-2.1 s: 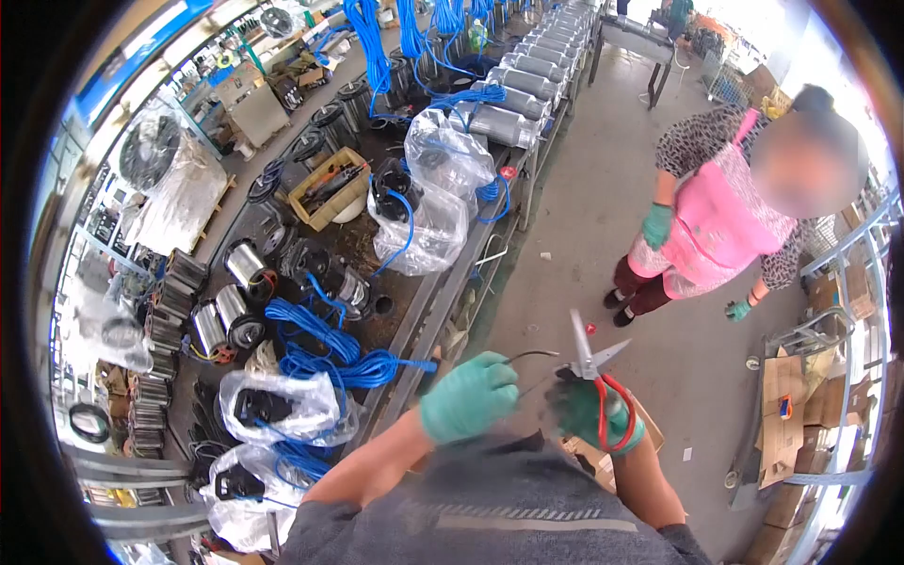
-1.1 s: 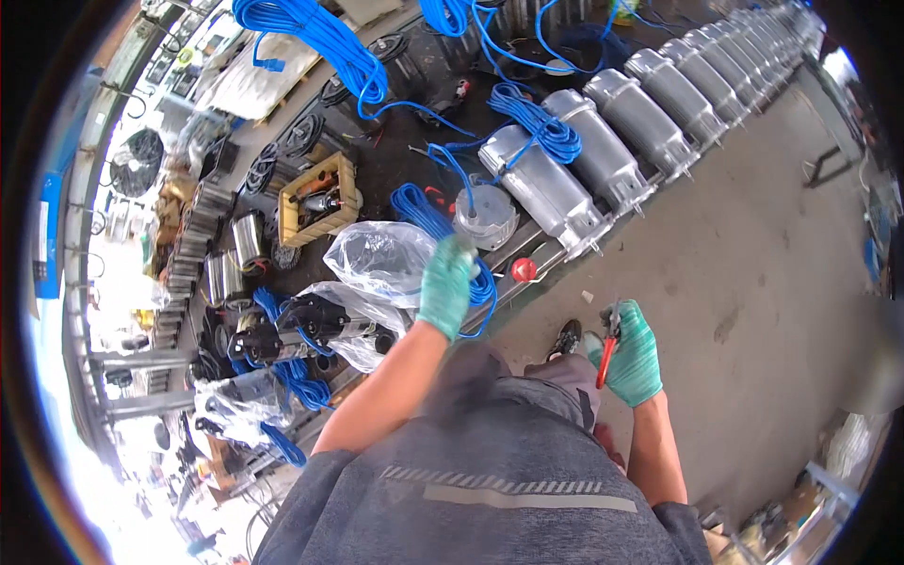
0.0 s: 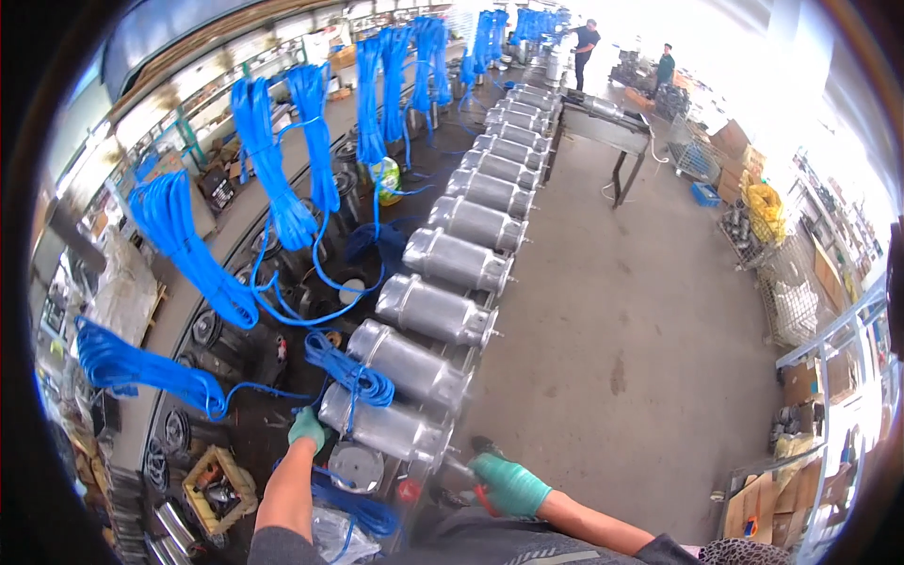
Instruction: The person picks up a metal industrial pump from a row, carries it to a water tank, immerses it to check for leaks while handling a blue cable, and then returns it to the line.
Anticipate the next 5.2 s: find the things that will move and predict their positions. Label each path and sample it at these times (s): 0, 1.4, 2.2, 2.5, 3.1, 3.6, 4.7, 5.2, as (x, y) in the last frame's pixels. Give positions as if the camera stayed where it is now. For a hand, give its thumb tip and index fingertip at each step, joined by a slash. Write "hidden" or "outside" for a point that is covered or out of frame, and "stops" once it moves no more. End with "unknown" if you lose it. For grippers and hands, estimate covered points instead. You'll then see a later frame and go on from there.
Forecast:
red-handled scissors: (473, 483) (487, 456) (436, 443) (389, 437) (400, 436) (278, 358) (401, 457) (411, 448)
coiled blue cable with metal end cap: (349, 370) (349, 370) (347, 371) (343, 379) (339, 387) (321, 408) (329, 392) (328, 395)
left hand: (329, 430)/(308, 412) (343, 441)/(340, 435) (302, 426)/(292, 433) (333, 450)/(339, 452) (382, 471)/(364, 457) (251, 403)/(237, 378) (329, 452)/(320, 449) (340, 460)/(335, 459)
right hand: (476, 489)/(480, 481) (486, 460)/(465, 457) (426, 466)/(411, 451) (370, 454)/(364, 455) (379, 456)/(375, 455) (259, 386)/(266, 384) (394, 483)/(403, 474) (403, 469)/(406, 449)

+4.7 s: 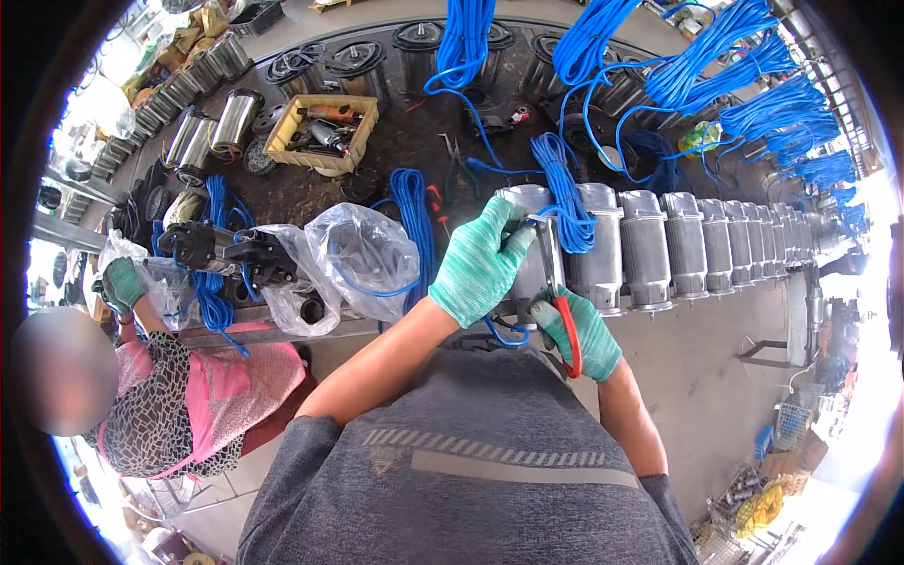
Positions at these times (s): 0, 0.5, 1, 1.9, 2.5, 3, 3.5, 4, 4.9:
red-handled scissors: (559, 304) (562, 305) (569, 304) (588, 332) (572, 334) (573, 335) (567, 339) (565, 326) (570, 345)
coiled blue cable with metal end cap: (564, 195) (563, 196) (564, 199) (548, 186) (562, 195) stops
small metal cable clamp: (535, 219) (550, 239) (538, 239) (544, 254) (549, 264) (552, 262) (537, 257) (550, 261) (557, 281)
left hand: (530, 231)/(524, 219) (537, 249)/(532, 241) (534, 249)/(530, 234) (546, 248)/(563, 258) (547, 268)/(562, 252) (547, 279)/(556, 241) (526, 260)/(538, 237) (537, 271)/(546, 254) (549, 290)/(552, 268)
right hand: (529, 312)/(535, 312) (536, 308)/(555, 300) (551, 311)/(552, 320) (572, 330)/(560, 329) (554, 344)/(550, 343) (555, 346)/(550, 338) (558, 347)/(544, 357) (557, 326)/(533, 342) (547, 344)/(551, 361)

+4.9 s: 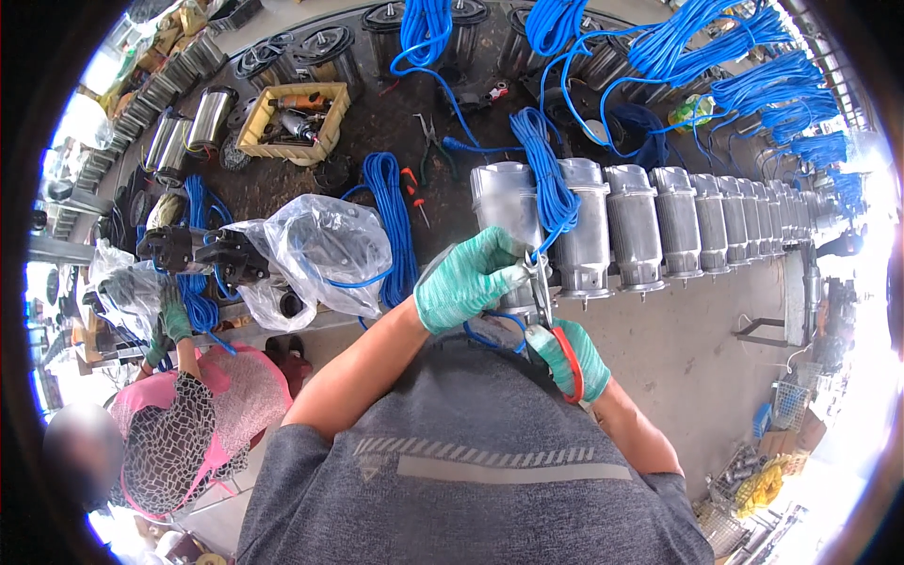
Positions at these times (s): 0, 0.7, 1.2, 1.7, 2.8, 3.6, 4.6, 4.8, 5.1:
red-handled scissors: (552, 332) (558, 336) (555, 340) (569, 317) (502, 279) (543, 297) (391, 125) stops
small metal cable clamp: (534, 264) hidden hidden (562, 253) (494, 221) hidden hidden hidden hidden
left hand: (525, 275)/(529, 251) (533, 309)/(551, 276) (536, 307)/(558, 275) (537, 279)/(527, 239) (523, 327)/(497, 277) (477, 260)/(485, 236) (458, 226)/(460, 227) (461, 225)/(468, 203) (485, 227)/(494, 205)
right hand: (527, 332)/(533, 348) (539, 349)/(544, 365) (533, 347)/(526, 349) (545, 314)/(537, 316) (480, 282)/(479, 300) (528, 307)/(547, 337) (491, 230)/(485, 199) (491, 227)/(488, 203) (495, 220)/(496, 213)

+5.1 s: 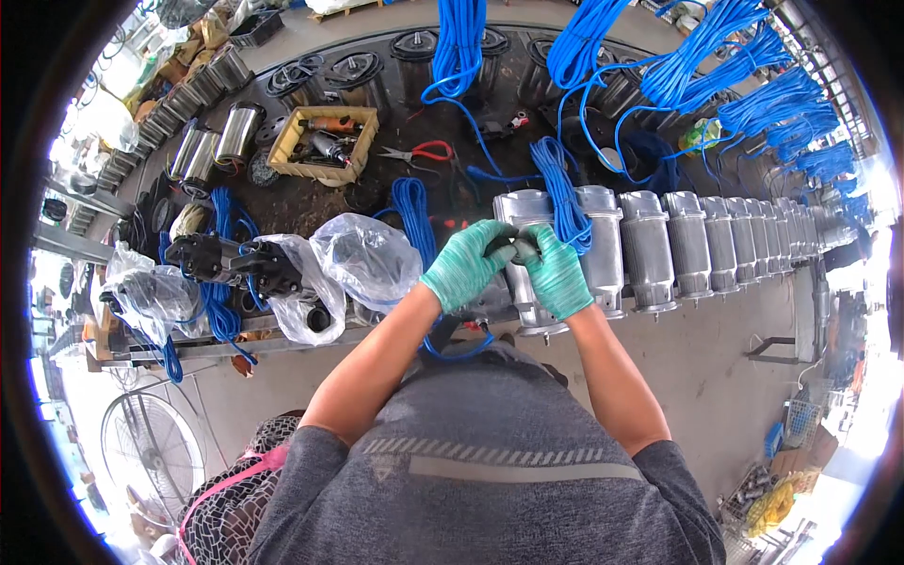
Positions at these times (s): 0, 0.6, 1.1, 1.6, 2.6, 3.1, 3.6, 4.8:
coiled blue cable with metal end cap: (562, 195) (561, 199) (560, 197) (561, 197) hidden hidden (782, 400) (816, 396)
small metal cable clamp: hidden (515, 269) (508, 274) (581, 359) (563, 407) (529, 459) hidden hidden
left hand: (509, 251)/(517, 231) (507, 257)/(508, 254) (489, 248)/(486, 244) (546, 199)/(557, 186) unknown
right hand: (518, 244)/(518, 238) (515, 274)/(519, 269) (512, 281)/(508, 274) (584, 361)/(583, 363) (565, 406)/(561, 401) (531, 460)/(523, 458) (490, 499)/(483, 496) (632, 473)/(631, 472)

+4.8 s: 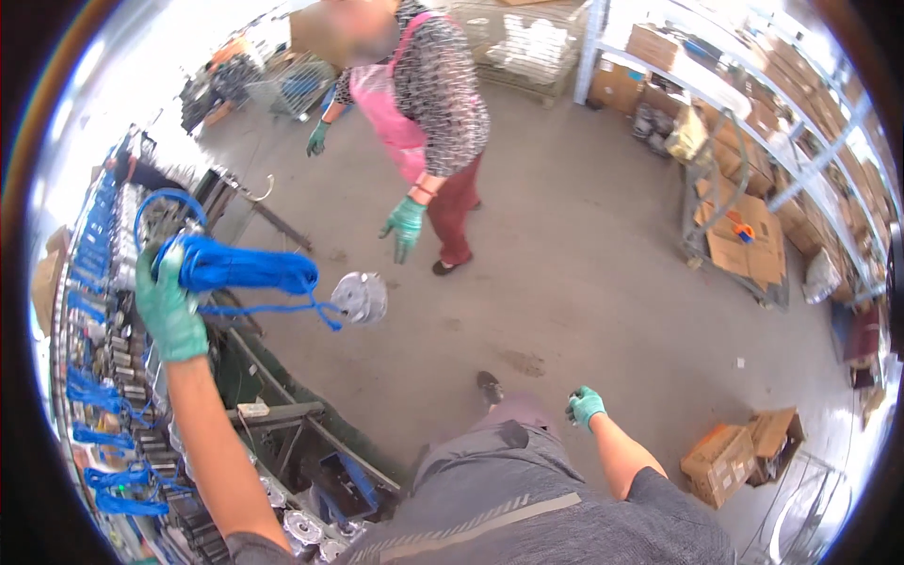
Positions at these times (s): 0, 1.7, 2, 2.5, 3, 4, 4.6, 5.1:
left hand: (171, 248)/(162, 236) (295, 398)/(298, 397) (289, 374)/(296, 377) (276, 391)/(277, 390) (246, 349)/(250, 351) (184, 307)/(184, 307) (186, 271)/(174, 257) (187, 277)/(173, 260)
right hand: (572, 399)/(570, 398) (374, 34)/(373, 34) (369, 148)/(371, 148) (169, 197)/(171, 192) (126, 244)/(127, 242) (182, 251)/(187, 252) (194, 224)/(195, 215) (193, 232)/(197, 226)

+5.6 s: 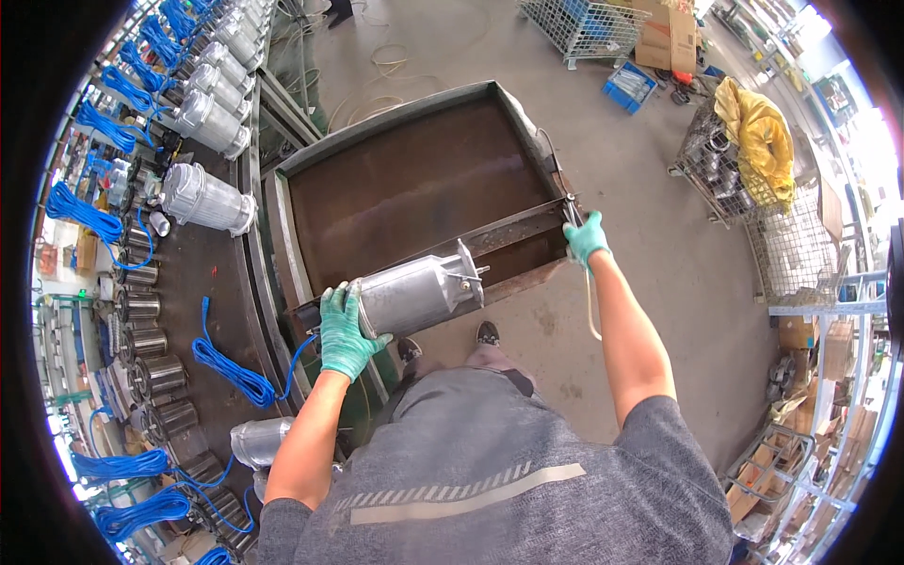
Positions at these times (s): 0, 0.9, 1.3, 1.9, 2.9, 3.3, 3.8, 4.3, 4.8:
silver metal pump: (415, 292) (407, 294) (407, 292) (393, 294) (387, 301) stops
metal air gun with hose: (572, 219) (479, 290) (476, 293) hidden (322, 360) (325, 355) (324, 356) (311, 356) (480, 282)
left hand: (384, 341)/(355, 282) (393, 340)/(360, 281) (393, 344)/(361, 283) (395, 351)/(363, 289) (295, 330)/(306, 335) (309, 325)/(317, 333) (314, 324)/(321, 335) (289, 329)/(300, 335) (398, 270)/(401, 251)
right hand: (566, 227)/(589, 217) (475, 292)/(479, 283) (470, 291)/(475, 286) (406, 327)/(400, 303) (447, 271)/(446, 260) (455, 264)/(456, 258) (456, 274)/(457, 267) (452, 282)/(452, 269) (495, 316)/(504, 298)

